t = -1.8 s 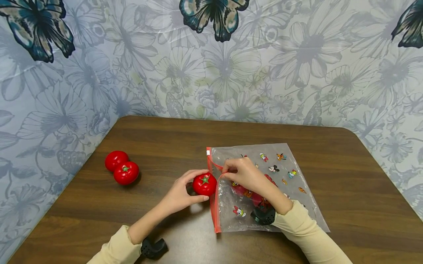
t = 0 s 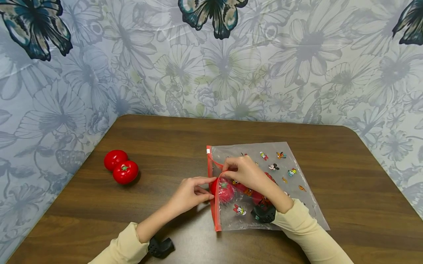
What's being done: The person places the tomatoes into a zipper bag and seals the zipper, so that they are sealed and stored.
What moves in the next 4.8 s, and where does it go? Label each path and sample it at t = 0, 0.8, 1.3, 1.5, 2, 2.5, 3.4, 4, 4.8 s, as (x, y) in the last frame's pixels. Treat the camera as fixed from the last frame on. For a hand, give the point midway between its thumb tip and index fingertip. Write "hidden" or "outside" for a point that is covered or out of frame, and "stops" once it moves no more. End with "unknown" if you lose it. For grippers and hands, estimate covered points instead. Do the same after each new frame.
red tomato: (223, 190) (239, 195) (240, 195) (232, 191) stops
red tomato: (126, 172) (126, 172) (126, 172) (126, 172) (126, 172) (126, 172) (126, 172) (127, 169) (134, 169)
left hand: (214, 190) (222, 195) (223, 196) (218, 193) (192, 180) (152, 166) (120, 165) (124, 166) (133, 167)

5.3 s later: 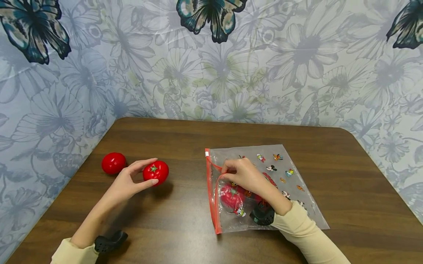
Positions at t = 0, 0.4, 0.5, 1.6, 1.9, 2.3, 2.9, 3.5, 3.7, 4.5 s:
red tomato: (156, 172) (175, 176) (181, 177) (212, 183) (212, 180) (212, 181) (218, 180) (230, 182) (232, 182) (233, 183)
left hand: (154, 171) (175, 175) (182, 176) (215, 183) (213, 179) (206, 181) (210, 181) (220, 179) (222, 180) (145, 163)

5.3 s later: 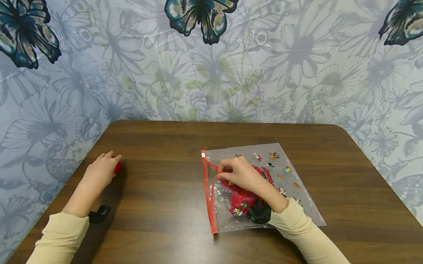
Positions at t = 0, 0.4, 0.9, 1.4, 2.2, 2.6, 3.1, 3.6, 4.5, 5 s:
red tomato: (114, 166) (114, 166) (114, 166) (111, 167) (116, 165) (133, 168) (168, 175) (192, 183) (208, 191) (211, 199)
clear cartoon-printed bag with red zipper: (256, 188) (257, 188) (256, 188) (257, 189) (254, 195) (256, 198) (255, 196) (252, 192) (252, 192) (255, 196)
left hand: (116, 168) (114, 168) (117, 162) (115, 162) (123, 160) (141, 162) (174, 171) (198, 180) (215, 191) (208, 197)

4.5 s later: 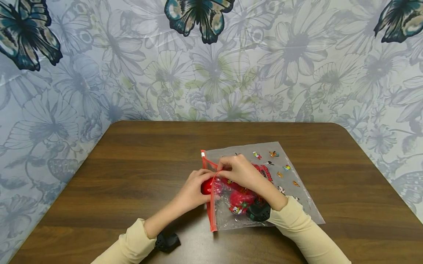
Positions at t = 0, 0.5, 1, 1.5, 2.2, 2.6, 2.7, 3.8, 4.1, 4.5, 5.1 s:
red tomato: (242, 200) (242, 200) (242, 200) (242, 200) (242, 200) (242, 200) (242, 200) (258, 203) (260, 202) (259, 210) (256, 229)
red tomato: (231, 182) (231, 182) (231, 182) (231, 182) (231, 182) (231, 182) (231, 182) (246, 171) (244, 173) (228, 181) (194, 196)
red tomato: (213, 187) (216, 194) (224, 198) (234, 198) (234, 195) (234, 195) (234, 195) (236, 189) (238, 188) (233, 195) (223, 210)
clear cartoon-printed bag with red zipper: (256, 186) (259, 190) (262, 193) (265, 195) (265, 196) (261, 193) (261, 192) (261, 187) (256, 187) (250, 186) (231, 190)
left hand: (219, 188) (213, 194) (218, 198) (227, 197) (200, 165) (209, 159) (209, 159) (207, 156) (199, 153) (187, 149) (159, 144)
right hand: (217, 176) (219, 179) (221, 183) (223, 186) (220, 185) (213, 181) (212, 182) (232, 224) (242, 223) (280, 208) (305, 185)

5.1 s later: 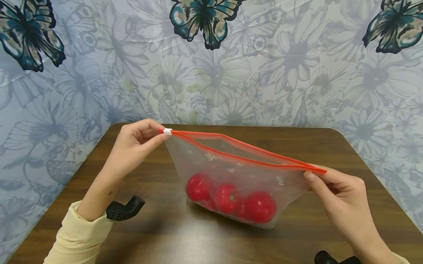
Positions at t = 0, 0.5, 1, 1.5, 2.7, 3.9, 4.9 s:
red tomato: (260, 207) (257, 203) (255, 198) (257, 190) (263, 194) (283, 202) (277, 196)
red tomato: (199, 188) (194, 197) (192, 198) (197, 194) (203, 192) (218, 212) (214, 208)
red tomato: (227, 198) (223, 198) (220, 197) (224, 191) (230, 188) (250, 206) (245, 200)
clear cartoon-printed bag with red zipper: (235, 180) (230, 178) (226, 176) (228, 172) (235, 173) (251, 188) (243, 184)
left hand: (167, 137) (172, 130) (168, 133) (171, 131) (181, 135) (186, 150) (179, 149)
right hand: (303, 175) (290, 147) (285, 142) (290, 120) (184, 130) (229, 145) (270, 142)

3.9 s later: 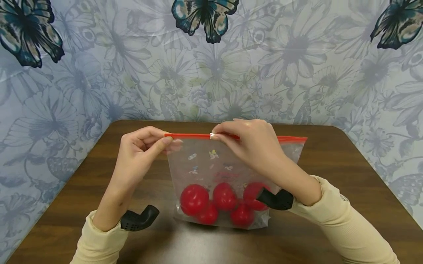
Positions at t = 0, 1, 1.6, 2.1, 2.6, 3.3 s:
red tomato: (256, 196) (254, 190) (242, 179) (243, 180) (242, 188) (243, 181)
red tomato: (194, 200) (193, 196) (185, 183) (186, 187) (183, 192) (192, 177)
red tomato: (225, 197) (222, 192) (213, 180) (214, 182) (213, 189) (215, 183)
clear cartoon-printed bag with red zipper: (229, 180) (223, 176) (215, 166) (215, 169) (214, 173) (219, 166)
left hand: (171, 140) (165, 140) (158, 131) (158, 133) (154, 128) (174, 198)
right hand: (211, 138) (254, 138) (267, 131) (280, 133) (283, 136) (270, 126)

